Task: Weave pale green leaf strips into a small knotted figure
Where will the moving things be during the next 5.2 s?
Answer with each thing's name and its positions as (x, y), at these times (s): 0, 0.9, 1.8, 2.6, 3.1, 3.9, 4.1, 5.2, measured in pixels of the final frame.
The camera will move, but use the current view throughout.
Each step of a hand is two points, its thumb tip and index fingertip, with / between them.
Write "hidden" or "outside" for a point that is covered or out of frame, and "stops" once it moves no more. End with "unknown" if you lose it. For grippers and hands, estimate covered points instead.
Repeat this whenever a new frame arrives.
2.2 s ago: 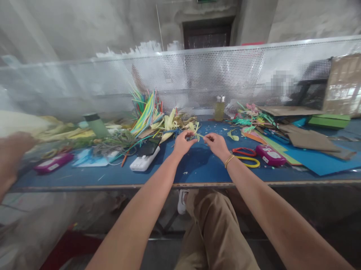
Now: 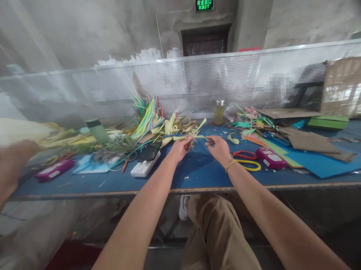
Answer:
left hand: (192, 137)/(192, 137) (194, 144)/(195, 143) (194, 140)/(194, 139) (198, 145)/(198, 143) (200, 145)/(199, 145) (198, 145)/(200, 145) (198, 145)/(199, 145) (199, 147)/(199, 149)
right hand: (207, 144)/(206, 140) (202, 140)/(202, 151) (210, 136)/(206, 136) (202, 143)/(202, 148) (203, 145)/(202, 147) (202, 144)/(202, 148) (202, 143)/(203, 147) (200, 144)/(198, 146)

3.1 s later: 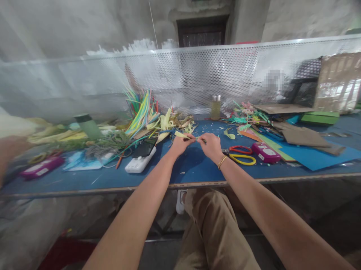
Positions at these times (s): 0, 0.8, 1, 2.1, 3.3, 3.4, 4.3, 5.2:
left hand: (196, 140)/(195, 140) (194, 140)/(196, 141) (195, 140)/(196, 140) (195, 142)/(195, 144) (193, 135)/(190, 134) (192, 134)/(190, 134) (194, 136)/(194, 135) (196, 141)/(195, 140)

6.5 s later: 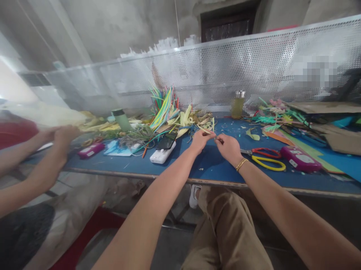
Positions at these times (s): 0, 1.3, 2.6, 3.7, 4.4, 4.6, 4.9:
right hand: (217, 141)/(216, 144) (219, 138)/(217, 136) (220, 139)/(219, 136) (216, 139)/(215, 143) (219, 136)/(217, 138) stops

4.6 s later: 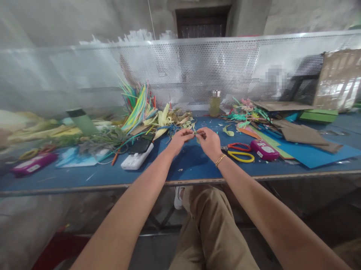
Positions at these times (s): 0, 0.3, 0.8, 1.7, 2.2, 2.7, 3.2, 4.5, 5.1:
pale green leaf strip weaving: (195, 134) (194, 134) (194, 137) (188, 142) (196, 134) (196, 135) (196, 132) (192, 140) (195, 136)
right hand: (197, 135)/(197, 133) (197, 135)/(195, 135) (198, 137)/(197, 137) (191, 141)/(189, 144) (197, 133)/(196, 136) (196, 134)/(198, 137) (197, 132)/(201, 136) (198, 138)/(198, 139) (200, 135)/(202, 137)

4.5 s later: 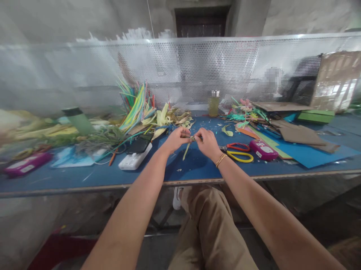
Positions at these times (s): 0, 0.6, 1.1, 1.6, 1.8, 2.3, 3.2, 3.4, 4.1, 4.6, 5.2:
pale green leaf strip weaving: (191, 140) (194, 136) (195, 132) (192, 132) (191, 133) (192, 134) (189, 137) (189, 140) (186, 138) stops
left hand: (194, 141)/(189, 134) (195, 138)/(194, 133) (196, 134)/(196, 132) (194, 134)/(193, 131) (191, 132)/(190, 129) (191, 135)/(192, 129) (188, 137)/(191, 131) stops
right hand: (197, 138)/(197, 139) (199, 135)/(201, 137) (199, 133)/(202, 136) (196, 134)/(198, 136) (197, 133)/(196, 134) (196, 136)/(198, 133) (194, 142)/(191, 139) (194, 143)/(189, 139) (191, 141)/(183, 140) (193, 138)/(187, 139) (191, 136)/(190, 138)

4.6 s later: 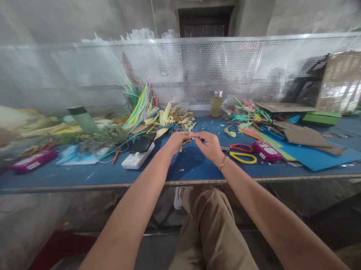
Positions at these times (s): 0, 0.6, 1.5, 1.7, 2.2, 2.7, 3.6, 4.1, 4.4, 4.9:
pale green leaf strip weaving: (189, 138) (189, 136) (192, 138) (193, 138) (198, 139) stops
right hand: (196, 138)/(190, 139) (194, 136)/(193, 138) (195, 138)/(196, 141) (197, 139)/(197, 142) (198, 140)/(199, 142) (199, 142)/(200, 142) (198, 137)/(199, 136) stops

